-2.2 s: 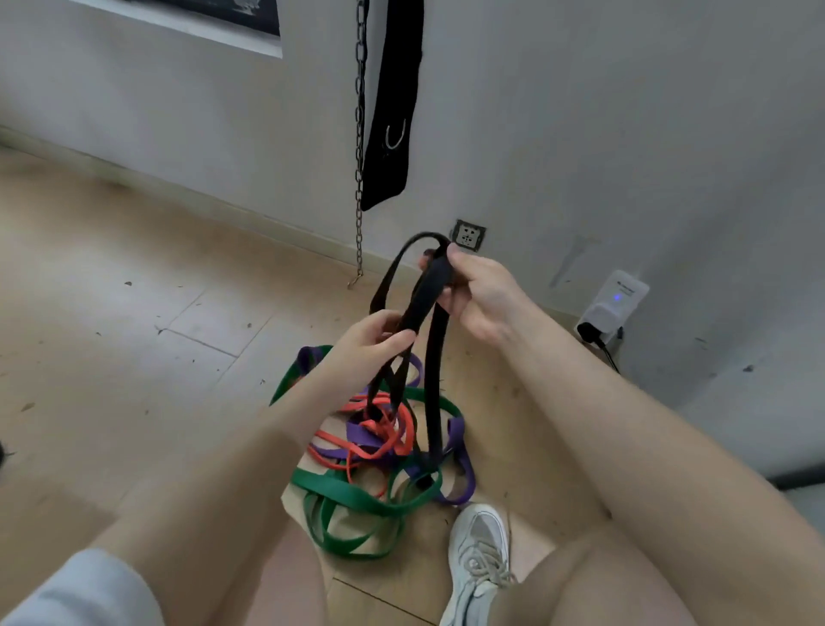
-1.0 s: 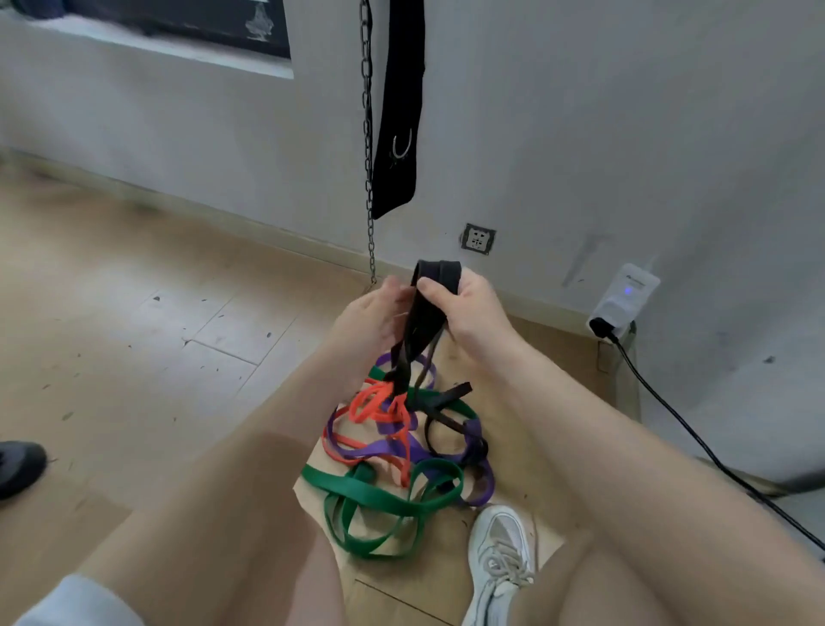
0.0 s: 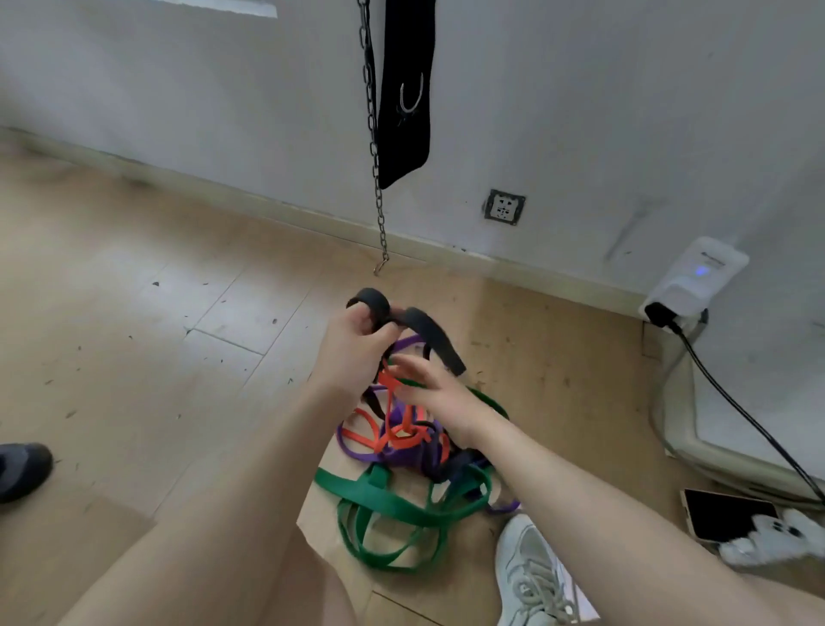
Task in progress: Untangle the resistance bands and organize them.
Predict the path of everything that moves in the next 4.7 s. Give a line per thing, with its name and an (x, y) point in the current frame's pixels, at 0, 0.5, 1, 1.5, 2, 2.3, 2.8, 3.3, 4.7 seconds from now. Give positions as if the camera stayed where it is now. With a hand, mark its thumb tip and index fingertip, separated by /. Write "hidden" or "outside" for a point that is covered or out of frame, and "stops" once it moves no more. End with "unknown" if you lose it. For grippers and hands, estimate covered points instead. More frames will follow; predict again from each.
black resistance band: (412, 323) (379, 353) (429, 342) (738, 231) (630, 413) (583, 421) (539, 300) (524, 446) (498, 471)
orange resistance band: (400, 419) (434, 390) (404, 497) stops
left hand: (399, 321)/(399, 322) (340, 340)/(345, 334) (417, 283)/(424, 263) (643, 98)/outside (581, 148)/(566, 123) (506, 224)/(478, 189) (430, 270)/(425, 258) (575, 204)/(600, 97) (494, 395)/(513, 387)
right hand: (391, 383)/(383, 358) (467, 340)/(461, 347) (420, 346)/(420, 249) outside (631, 330)/(592, 289) (572, 353)/(524, 326) (727, 269)/(698, 276) (615, 300)/(576, 272) (585, 325)/(515, 365)

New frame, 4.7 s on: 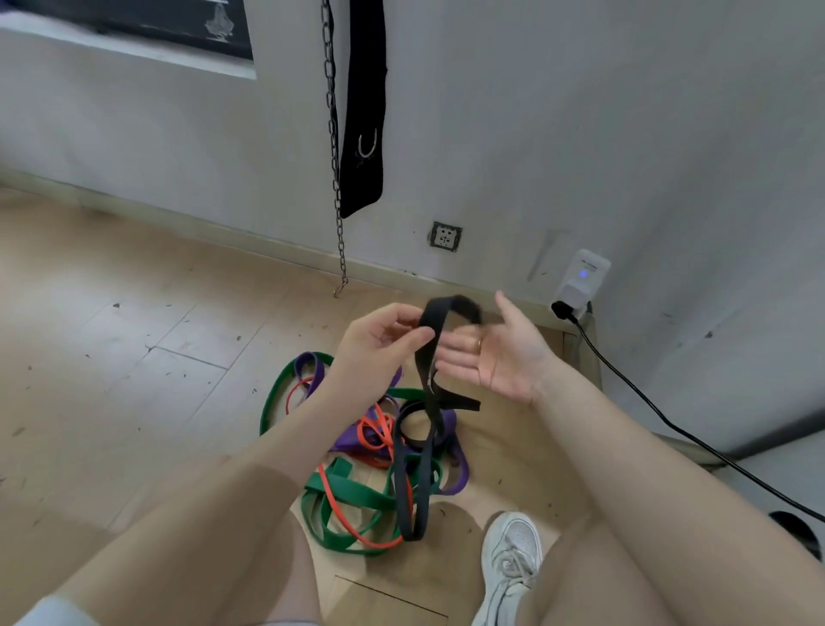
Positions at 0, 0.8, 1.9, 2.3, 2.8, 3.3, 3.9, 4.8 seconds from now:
black resistance band: (431, 381) (570, 92) (611, 60) (566, 143) (499, 270) (493, 303) (533, 307) (534, 261)
left hand: (427, 332)/(438, 320) outside outside outside (521, 149)/(535, 164) (533, 189)/(528, 143) (541, 66)/(530, 40) (511, 204)/(498, 181)
right hand: (488, 293)/(445, 326) outside outside (567, 111)/(526, 116) (553, 128)/(535, 111) (562, 90)/(557, 69) (510, 262)/(510, 243) (575, 129)/(578, 94)

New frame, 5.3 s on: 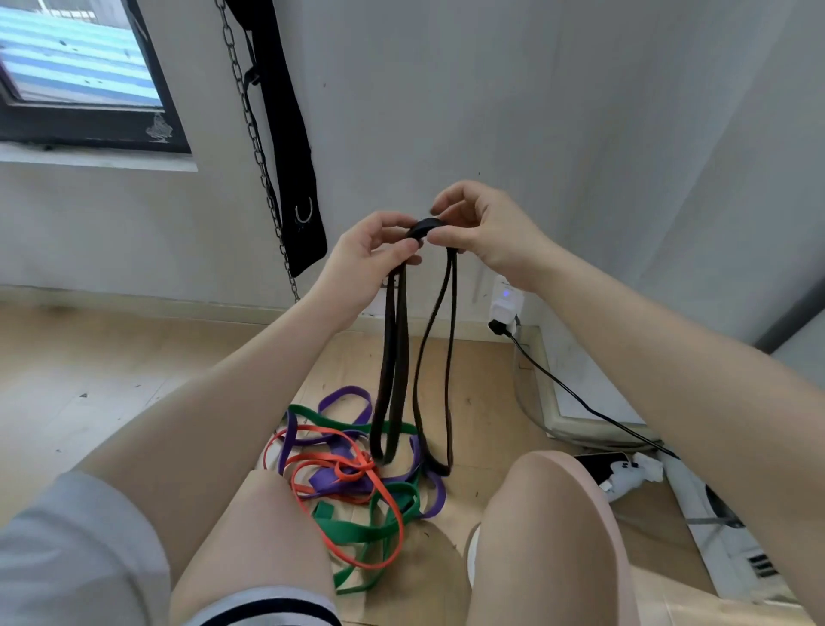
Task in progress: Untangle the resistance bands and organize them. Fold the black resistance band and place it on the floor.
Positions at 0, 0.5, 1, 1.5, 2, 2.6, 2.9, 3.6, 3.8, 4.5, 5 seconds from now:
black resistance band: (406, 323) (420, 342) (411, 336) (411, 350) (407, 348) (413, 335) (441, 314) (384, 360) (387, 368) (384, 376) (389, 364)
left hand: (413, 242)/(416, 220) (413, 266)/(414, 250) (394, 267)/(402, 242) (414, 296)/(410, 284) (410, 288)/(413, 272) (409, 252)/(392, 245) (372, 252)/(358, 253) (328, 353)/(325, 362) (324, 354)/(301, 355) (359, 376)/(370, 360) (363, 368)/(369, 357)
right hand: (428, 236)/(432, 217) (421, 250)/(423, 238) (423, 327)/(423, 309) (416, 270)/(420, 254) (421, 266)/(428, 256) (384, 339)/(407, 304) (431, 314)/(439, 300) (370, 364)/(366, 356) (366, 366)/(361, 359) (445, 396)/(446, 387) (452, 354)/(461, 347)

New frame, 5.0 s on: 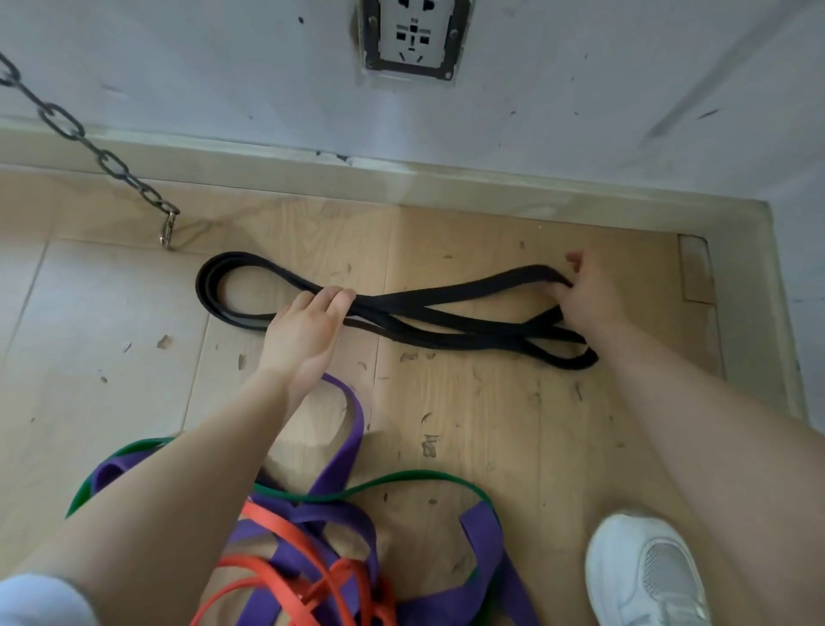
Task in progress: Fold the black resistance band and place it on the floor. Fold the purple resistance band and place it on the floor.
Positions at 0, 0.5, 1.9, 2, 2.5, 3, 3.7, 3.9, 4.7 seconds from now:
black resistance band: (400, 312) (394, 315) (387, 275) (379, 282) hidden hidden hidden hidden hidden
green resistance band: (335, 493) (335, 493) (335, 493) (335, 493) (335, 493) outside hidden hidden hidden
left hand: (331, 317)/(345, 282) (334, 316)/(346, 281) (337, 272)/(331, 256) (334, 280)/(335, 260) (228, 395)/(229, 361) unknown
right hand: (549, 276)/(566, 252) (511, 343)/(506, 311) (497, 277)/(480, 256) (498, 281)/(483, 261) (318, 374)/(325, 366) unknown

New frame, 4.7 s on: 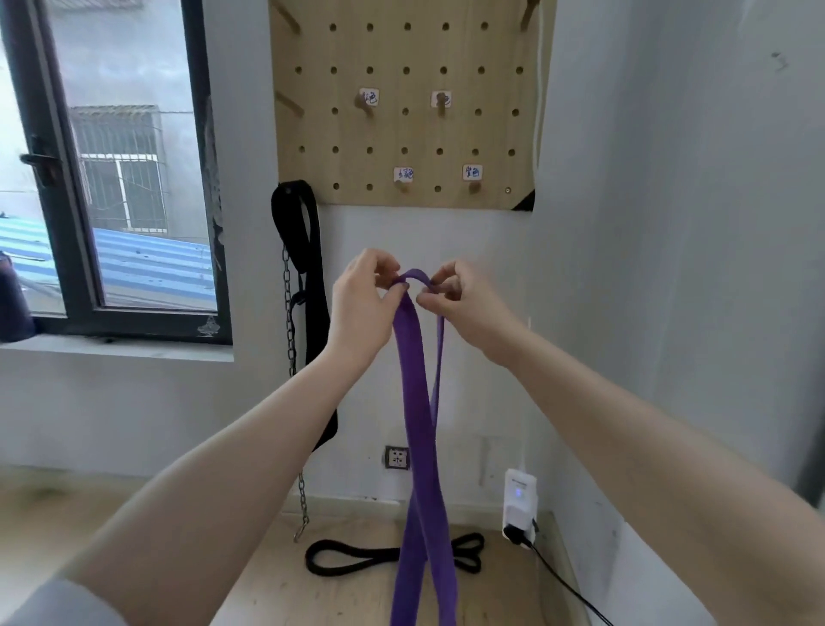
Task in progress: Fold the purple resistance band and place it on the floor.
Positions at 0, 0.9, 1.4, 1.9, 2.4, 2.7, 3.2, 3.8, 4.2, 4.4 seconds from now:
purple resistance band: (421, 439) (413, 496) (414, 439) (406, 380) (404, 500) (397, 520) (386, 560) (363, 583) (393, 546) (403, 476)
left hand: (399, 284)/(398, 270) (409, 379)/(409, 369) (398, 328)/(401, 343) (401, 346)/(400, 334) (406, 470)/(403, 459) (397, 494)/(397, 485) (375, 511)/(373, 503) (339, 512)/(338, 503) (377, 507)/(379, 497) (390, 426)/(382, 413)
right hand: (416, 293)/(428, 284) (417, 428)/(412, 406) (431, 333)/(425, 331) (411, 256)/(414, 264) (414, 410)/(406, 406) (409, 441)/(402, 440) (397, 556)/(380, 541) (366, 577)/(363, 578) (395, 450)/(391, 460) (407, 359)/(403, 369)

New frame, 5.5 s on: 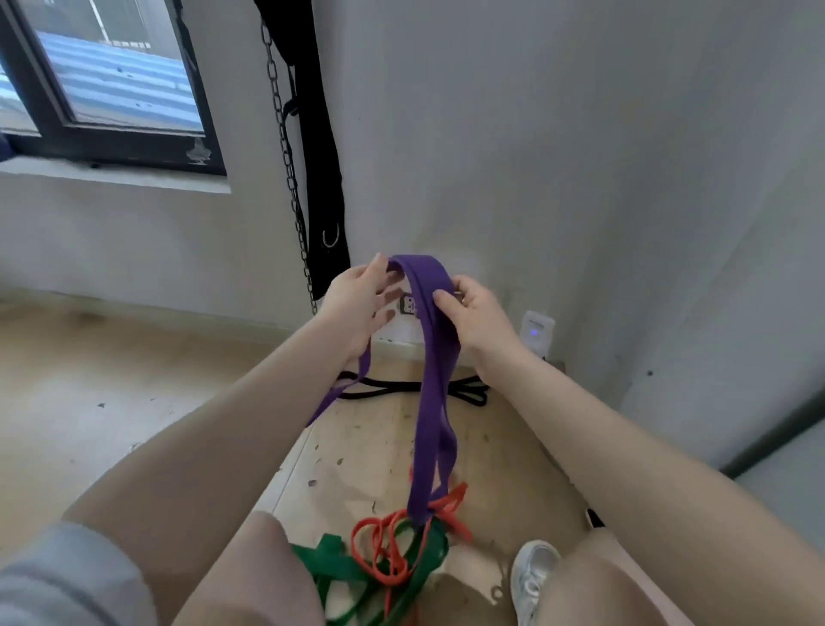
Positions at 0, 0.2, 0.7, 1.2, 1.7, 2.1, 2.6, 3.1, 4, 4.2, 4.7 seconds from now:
purple resistance band: (436, 355) (414, 400) (421, 418) (415, 419) (420, 428) (407, 409) (407, 381) (412, 382) (396, 408) (397, 419) (377, 417)
orange resistance band: (400, 536) (400, 536) (400, 536) (400, 536) (400, 536) (400, 536) (387, 500) (414, 497) (424, 493) (406, 480) (394, 479)
left hand: (385, 262)/(398, 269) (400, 358)/(415, 366) (402, 386)/(410, 379) (408, 382)/(415, 372) (413, 380)/(417, 371) (396, 358)/(398, 345) (376, 309)/(400, 322) (406, 344)/(404, 319) (372, 366)/(373, 369) (386, 386)/(393, 393) (368, 396)/(368, 397)
right hand: (434, 289)/(424, 289) (417, 325)/(410, 328) (431, 351)/(431, 367) (426, 359)/(421, 355) (428, 363)/(429, 365) (410, 378)/(399, 373) (421, 294)/(421, 297) (408, 259)/(402, 280) (398, 402)/(388, 399) (384, 390)/(369, 394) (398, 464)/(410, 418)

